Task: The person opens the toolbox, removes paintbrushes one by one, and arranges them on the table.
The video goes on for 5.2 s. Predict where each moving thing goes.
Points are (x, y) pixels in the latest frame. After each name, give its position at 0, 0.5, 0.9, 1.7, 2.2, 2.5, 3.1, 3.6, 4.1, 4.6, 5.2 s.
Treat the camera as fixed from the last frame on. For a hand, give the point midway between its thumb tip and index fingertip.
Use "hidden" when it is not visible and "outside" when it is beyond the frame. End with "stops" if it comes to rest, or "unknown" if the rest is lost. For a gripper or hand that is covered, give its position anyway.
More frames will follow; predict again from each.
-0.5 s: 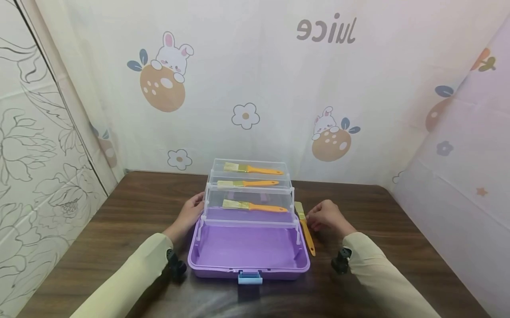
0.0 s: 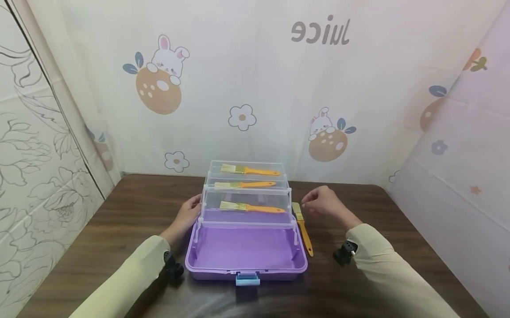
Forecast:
paintbrush with orange handle: (252, 208) (252, 208) (252, 208) (252, 208) (252, 208) (253, 209) (252, 210) (252, 209) (253, 203) (264, 197) (276, 198)
right hand: (312, 206) (301, 198) (287, 195) (259, 202) (256, 212) (254, 211) (254, 212) (253, 211) (254, 203) (265, 196) (280, 195)

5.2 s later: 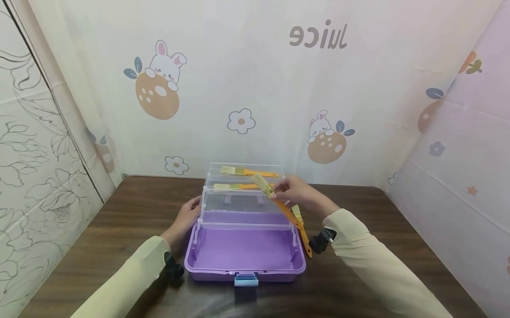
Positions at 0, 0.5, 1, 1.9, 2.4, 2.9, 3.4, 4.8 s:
paintbrush with orange handle: (276, 200) (289, 206) (301, 206) (317, 213) (320, 218) (319, 227) (320, 230) (319, 231)
right hand: (279, 197) (292, 200) (305, 198) (323, 205) (326, 211) (326, 219) (327, 224) (328, 227)

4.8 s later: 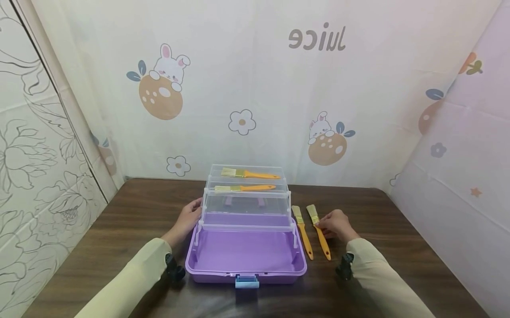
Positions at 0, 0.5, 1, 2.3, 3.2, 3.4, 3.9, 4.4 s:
right hand: (328, 227) (328, 228) (328, 227) (307, 179) (265, 177) (257, 179) (249, 185) (248, 188)

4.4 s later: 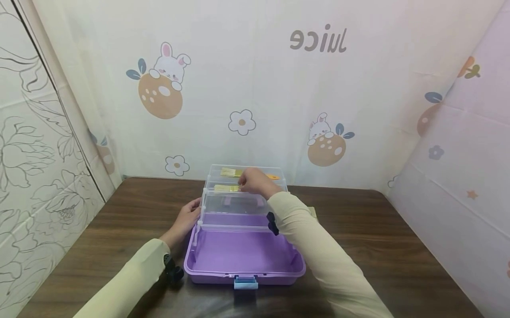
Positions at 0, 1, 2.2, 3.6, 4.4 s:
paintbrush with orange handle: (245, 188) (248, 188) (273, 176) (304, 186) (320, 196)
right hand: (247, 188) (248, 189) (273, 172) (308, 180) (325, 187)

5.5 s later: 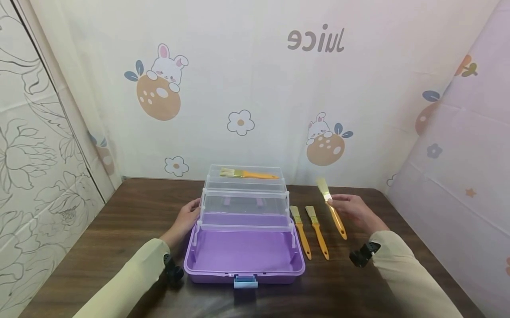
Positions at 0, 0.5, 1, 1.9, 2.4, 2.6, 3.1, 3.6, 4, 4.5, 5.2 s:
paintbrush with orange handle: (332, 208) (334, 217) (337, 225) (337, 230) stops
right hand: (338, 200) (342, 210) (344, 218) (344, 225) stops

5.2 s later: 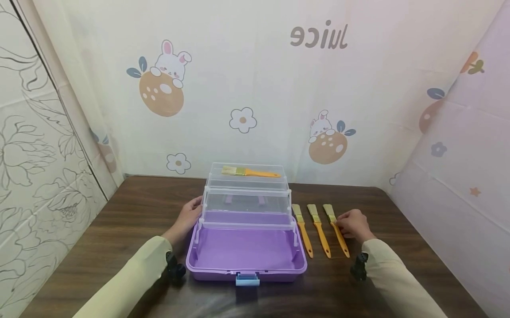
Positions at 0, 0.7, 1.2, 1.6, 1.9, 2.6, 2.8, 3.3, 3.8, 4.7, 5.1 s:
right hand: (346, 225) (346, 204) (330, 180) (313, 172) (299, 167) (274, 163) (269, 163) (259, 167) (254, 174) stops

